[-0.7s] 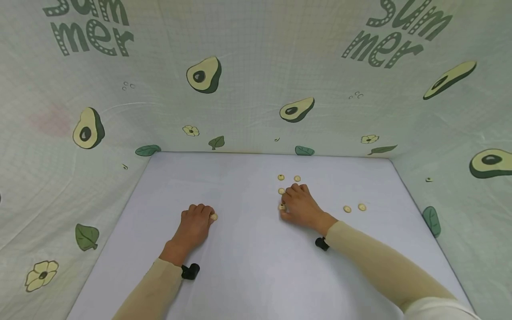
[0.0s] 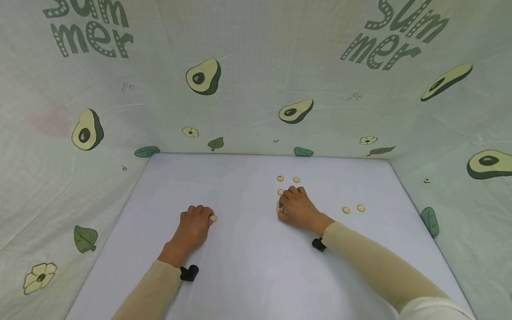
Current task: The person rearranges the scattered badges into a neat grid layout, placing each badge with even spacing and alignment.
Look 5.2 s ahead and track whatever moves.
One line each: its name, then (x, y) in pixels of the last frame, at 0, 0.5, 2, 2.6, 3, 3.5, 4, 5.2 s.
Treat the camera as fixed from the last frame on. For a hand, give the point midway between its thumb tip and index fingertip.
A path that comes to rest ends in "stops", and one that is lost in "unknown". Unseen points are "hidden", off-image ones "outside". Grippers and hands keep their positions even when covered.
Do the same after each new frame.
round yellow badge: (346, 210) (346, 210) (346, 210) (346, 210) (346, 211) (345, 210) (343, 210) (325, 199)
right hand: (283, 211) (283, 211) (326, 201) (354, 208) (354, 211) (352, 211) (350, 212) (331, 201)

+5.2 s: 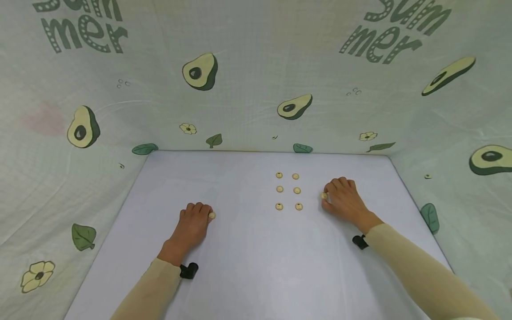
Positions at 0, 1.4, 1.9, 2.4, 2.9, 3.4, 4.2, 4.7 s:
round yellow badge: (324, 196) (278, 174) (259, 173) stops
right hand: (330, 197) (284, 174) (264, 173) (262, 174) (262, 175) (261, 175) (273, 174) (320, 182)

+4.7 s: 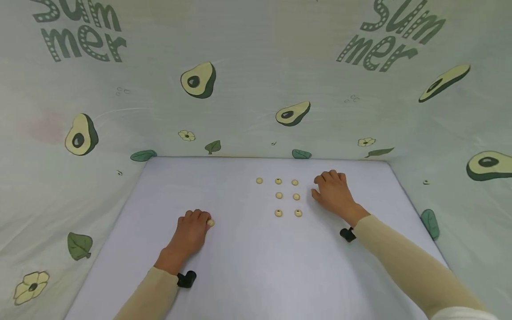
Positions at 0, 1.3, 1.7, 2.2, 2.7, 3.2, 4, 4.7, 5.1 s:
round yellow badge: hidden (359, 209) (359, 211) (346, 204) (317, 195) (288, 193) (261, 192) stops
right hand: (318, 187) (365, 210) (363, 211) (352, 207) (323, 197) (293, 194) (263, 193) stops

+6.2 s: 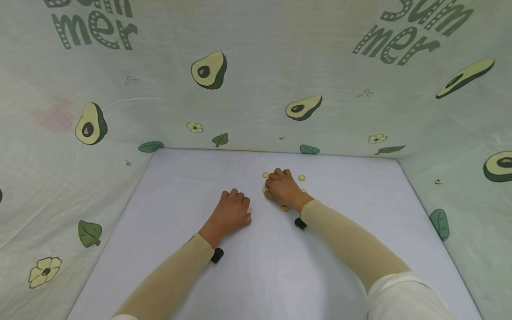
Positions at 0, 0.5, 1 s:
round yellow badge: (250, 210) (265, 207) (266, 206)
left hand: (245, 211) (264, 206) (265, 204)

